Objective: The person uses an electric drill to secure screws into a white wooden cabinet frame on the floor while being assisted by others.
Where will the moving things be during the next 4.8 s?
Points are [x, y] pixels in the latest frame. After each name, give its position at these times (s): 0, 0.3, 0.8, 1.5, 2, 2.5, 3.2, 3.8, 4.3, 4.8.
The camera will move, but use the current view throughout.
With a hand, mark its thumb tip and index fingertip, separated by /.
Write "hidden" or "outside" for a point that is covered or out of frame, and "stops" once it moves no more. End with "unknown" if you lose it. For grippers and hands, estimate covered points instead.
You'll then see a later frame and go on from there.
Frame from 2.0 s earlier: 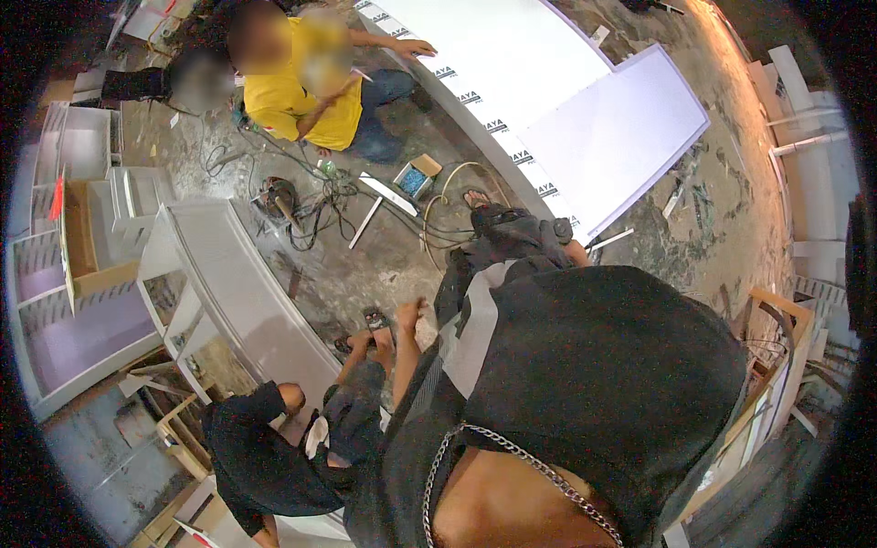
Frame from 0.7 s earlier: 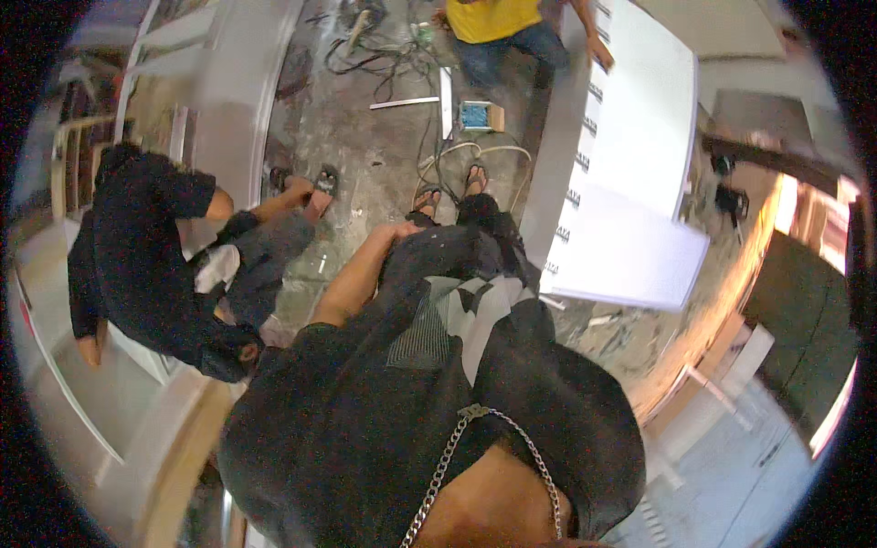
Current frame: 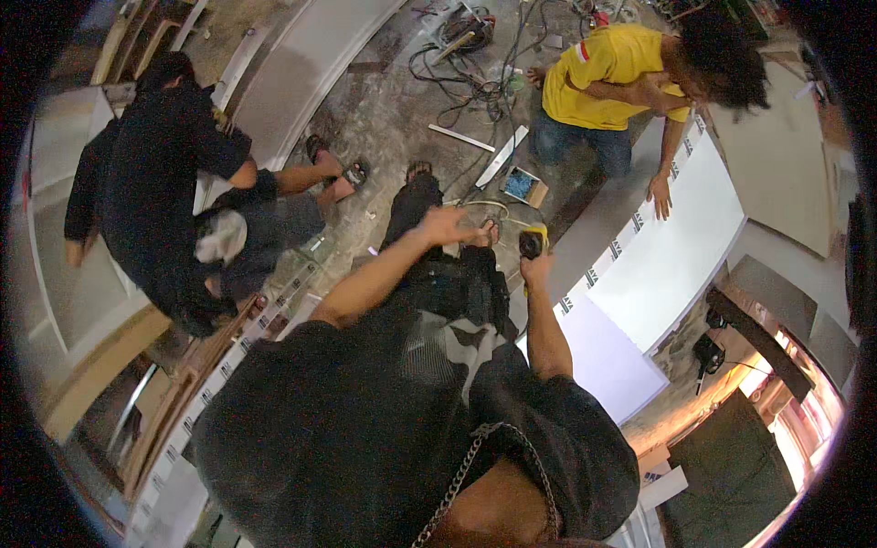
yellow and black nail gun: [533, 242] [453, 156] [429, 129] [437, 136] [450, 141] stops
left hand: [480, 236]/[464, 214] [467, 174]/[461, 179] [420, 131]/[424, 134] [429, 132]/[434, 134] [430, 141]/[429, 144] [493, 268]/[495, 270] [397, 210]/[389, 201] [393, 270]/[384, 257] [404, 367]/[394, 356] [430, 405]/[427, 393]
right hand: [527, 256]/[543, 247] [453, 183]/[467, 168] [522, 187]/[520, 186] [517, 192]/[521, 195] [527, 198]/[529, 200] [499, 275]/[493, 273] [350, 333]/[360, 329] [289, 326]/[296, 322] [378, 412]/[382, 410] [405, 435]/[409, 430]

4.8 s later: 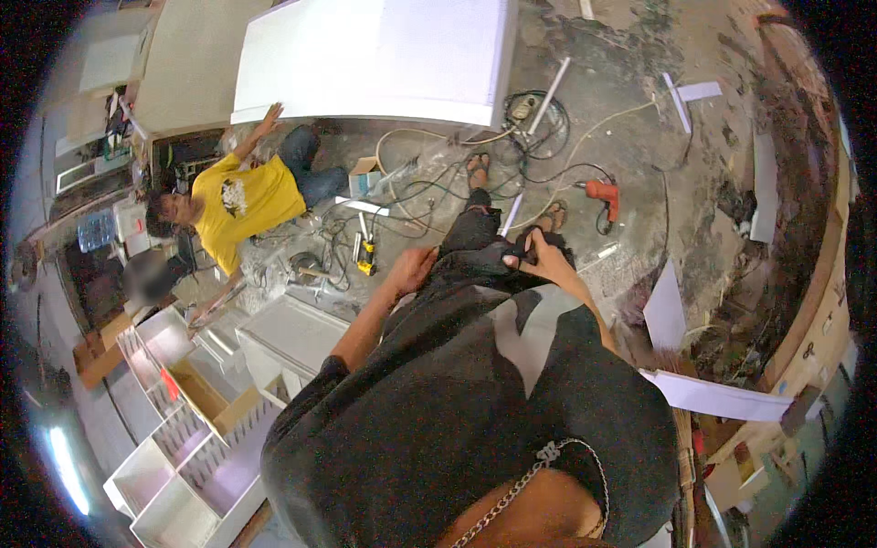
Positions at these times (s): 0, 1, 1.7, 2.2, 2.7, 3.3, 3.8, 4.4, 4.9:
orange electric drill: [602, 193] [602, 193] [605, 186] [594, 180] [547, 125] [596, 108] [512, 104] [501, 85] [491, 88]
small screw: hidden hidden hidden [484, 169] [464, 114] [499, 89] hidden hidden hidden
left hand: [433, 252]/[434, 254] [441, 191]/[440, 189] [528, 216]/[530, 213] [473, 157]/[479, 159] [447, 115]/[455, 112] [487, 85]/[493, 84] [475, 116]/[477, 109] [477, 109]/[479, 101] [479, 110]/[479, 101]
right hand: [509, 263]/[530, 244] [567, 199]/[572, 198] [615, 198]/[620, 200] [605, 207]/[607, 195] [557, 149]/[560, 140] [625, 129]/[620, 115] [530, 120]/[526, 91] [521, 92]/[511, 69] [504, 94]/[491, 70]

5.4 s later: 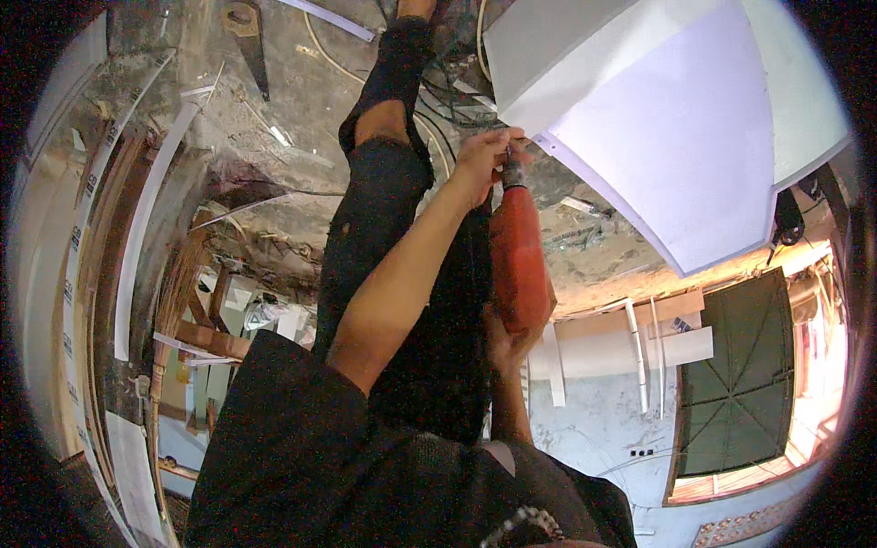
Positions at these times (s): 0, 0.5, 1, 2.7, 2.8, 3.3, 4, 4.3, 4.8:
orange electric drill: [518, 253] [525, 246] [523, 248] [529, 241] stops
left hand: [504, 132]/[521, 135] [508, 124]/[521, 126] [508, 124]/[525, 125] [506, 122]/[522, 118] stops
right hand: [489, 302]/[543, 275] [495, 294]/[551, 266] [492, 289]/[544, 264] [505, 277]/[548, 260] [504, 277]/[548, 260] [509, 275]/[555, 256] [511, 272]/[555, 254] [518, 271]/[552, 259] [518, 267]/[548, 261]

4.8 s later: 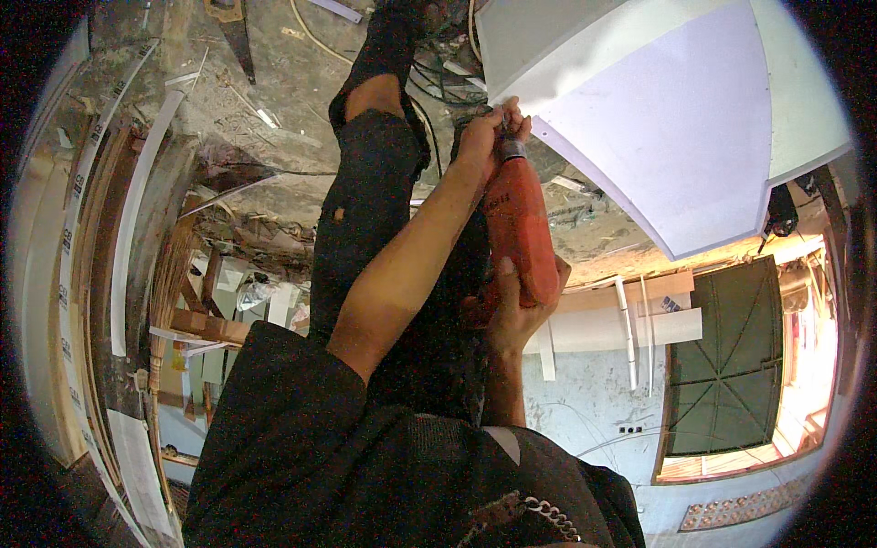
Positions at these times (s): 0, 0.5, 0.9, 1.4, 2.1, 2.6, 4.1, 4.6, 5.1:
orange electric drill: [519, 229] [518, 227] [517, 228] [518, 227] [517, 223] [519, 217] [517, 198] stops
left hand: [498, 107]/[514, 99] [498, 105]/[512, 97] [497, 105]/[514, 98] [500, 104]/[514, 97] [499, 105]/[512, 100] [502, 102]/[516, 102] [515, 146]/[536, 152] [513, 142]/[537, 146] [514, 139]/[542, 142]
right hand: [506, 258]/[536, 252] [506, 257]/[534, 250] [501, 259]/[534, 250] [506, 258]/[537, 251] [493, 256]/[537, 242] [497, 249]/[538, 239] [498, 223]/[532, 222] [488, 220]/[533, 208] [490, 220]/[534, 208]

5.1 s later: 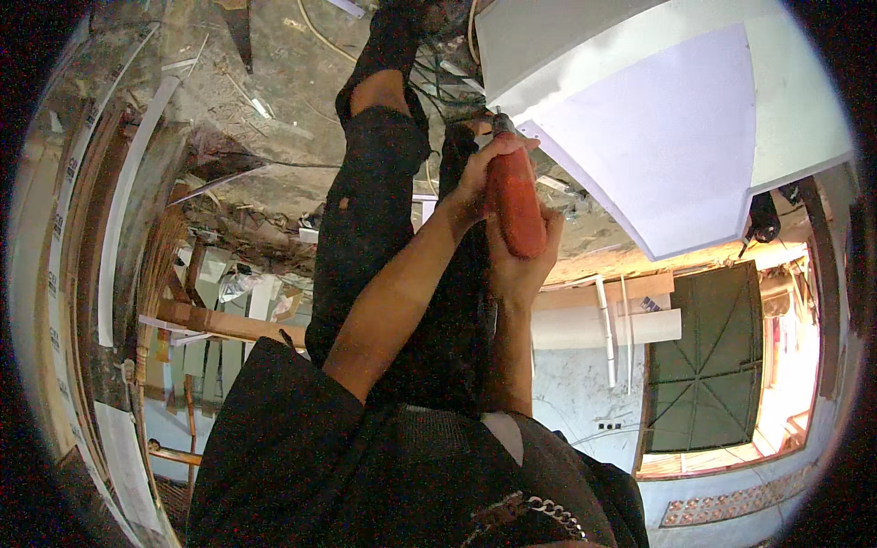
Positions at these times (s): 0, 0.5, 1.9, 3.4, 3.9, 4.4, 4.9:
orange electric drill: [514, 192] [511, 189] [456, 183] outside [543, 165] [485, 256] [517, 227]
small screw: hidden hidden hidden hidden hidden [510, 87] [530, 46]
left hand: [513, 143]/[538, 147] [509, 141]/[540, 145] outside unknown
right hand: [488, 216]/[528, 208] [490, 217]/[532, 205] [422, 252]/[484, 214] [631, 8]/[652, 44] [505, 232]/[570, 193] [464, 309]/[493, 276] [498, 293]/[529, 265]

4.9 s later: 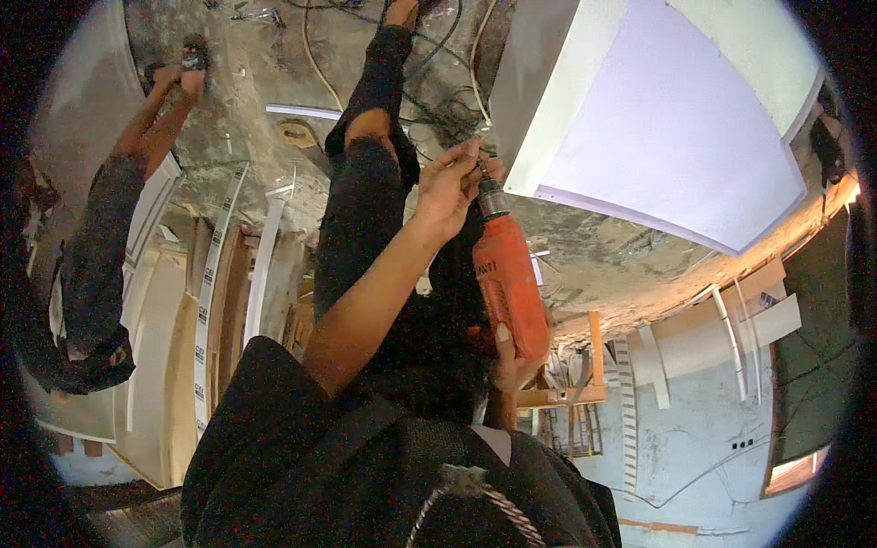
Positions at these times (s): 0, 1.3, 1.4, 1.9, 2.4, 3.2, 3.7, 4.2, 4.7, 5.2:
orange electric drill: [508, 282] [561, 253] [560, 251] [563, 245] [563, 236] stops
small screw: [481, 158] [540, 141] [540, 141] [543, 146] [542, 142] [544, 144] [541, 143] [540, 144] hidden hidden
left hand: [471, 152]/[479, 143] [536, 130]/[546, 135] [535, 130]/[546, 134] [550, 134]/[553, 142] [547, 133]/[550, 138] [543, 135]/[551, 138] [530, 129]/[551, 132] [532, 130]/[551, 133] [542, 138]/[549, 130] [542, 138]/[550, 131]
right hand: [496, 327]/[530, 304] [549, 287]/[580, 277] [548, 285]/[584, 274] [551, 275]/[587, 267] [552, 264]/[588, 254] [554, 261]/[590, 243] [541, 263]/[583, 241] [540, 266]/[580, 242] [548, 258]/[589, 232] [544, 260]/[589, 231]

